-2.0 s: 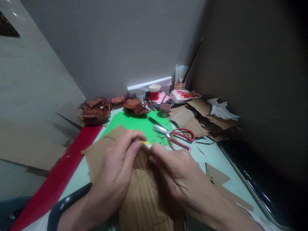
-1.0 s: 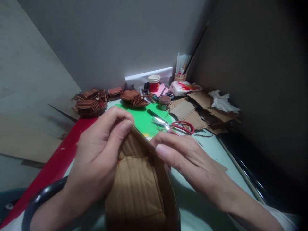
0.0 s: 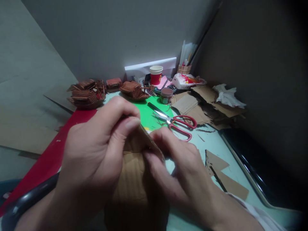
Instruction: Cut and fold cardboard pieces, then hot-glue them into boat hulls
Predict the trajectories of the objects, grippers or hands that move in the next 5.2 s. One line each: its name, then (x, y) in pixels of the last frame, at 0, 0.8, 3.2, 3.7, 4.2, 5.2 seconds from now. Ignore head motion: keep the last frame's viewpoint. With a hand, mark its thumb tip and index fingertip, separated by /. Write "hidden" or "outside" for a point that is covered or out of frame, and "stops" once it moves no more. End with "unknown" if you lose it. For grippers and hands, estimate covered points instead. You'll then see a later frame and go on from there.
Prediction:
brown cardboard boat hull: (136, 183) (132, 161) (147, 155) (142, 150) (133, 150) (94, 159)
yellow hot glue gun: (147, 130) (147, 130) (147, 130) (147, 130) (147, 130) (145, 135)
right hand: (153, 154)/(154, 158) (153, 144)/(150, 152) (161, 137)/(158, 135) (186, 134)/(169, 135) (173, 130)/(152, 138) (151, 149)/(156, 147)

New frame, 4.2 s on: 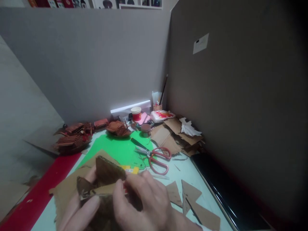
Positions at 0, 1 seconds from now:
brown cardboard boat hull: (103, 199) (69, 216)
yellow hot glue gun: (132, 170) (124, 176)
left hand: (105, 184)/(104, 158) (76, 171)/(80, 163)
right hand: (128, 177)/(116, 185) (130, 191)/(136, 187)

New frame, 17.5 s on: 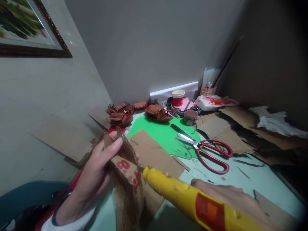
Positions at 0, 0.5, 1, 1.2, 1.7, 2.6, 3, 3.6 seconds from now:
brown cardboard boat hull: (127, 183) (129, 184) (129, 182) (129, 180) (138, 183) (152, 190) (150, 189) (151, 201)
yellow hot glue gun: hidden hidden hidden (187, 159) (175, 155) (182, 161) stops
left hand: (125, 139)/(126, 140) (125, 139)/(124, 141) (125, 134)/(126, 133) (128, 135)/(127, 133) (136, 140)/(136, 137) (156, 167)/(151, 156) (157, 175)/(153, 158) (158, 184)/(157, 180)

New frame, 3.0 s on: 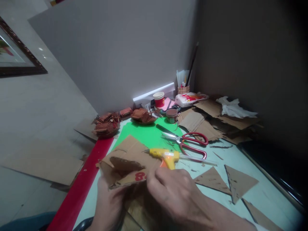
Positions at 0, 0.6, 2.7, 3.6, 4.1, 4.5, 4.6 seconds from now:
brown cardboard boat hull: (132, 192) (131, 203) (133, 218) (139, 210) (149, 212) (152, 208) (153, 208)
left hand: (141, 177)/(137, 162) (137, 185)/(137, 181) unknown
right hand: (160, 187)/(146, 179) (160, 194)/(149, 192) (167, 195)/(170, 217) (165, 192)/(154, 192) (165, 187)/(159, 197) (160, 174)/(164, 189) (161, 175)/(164, 189)

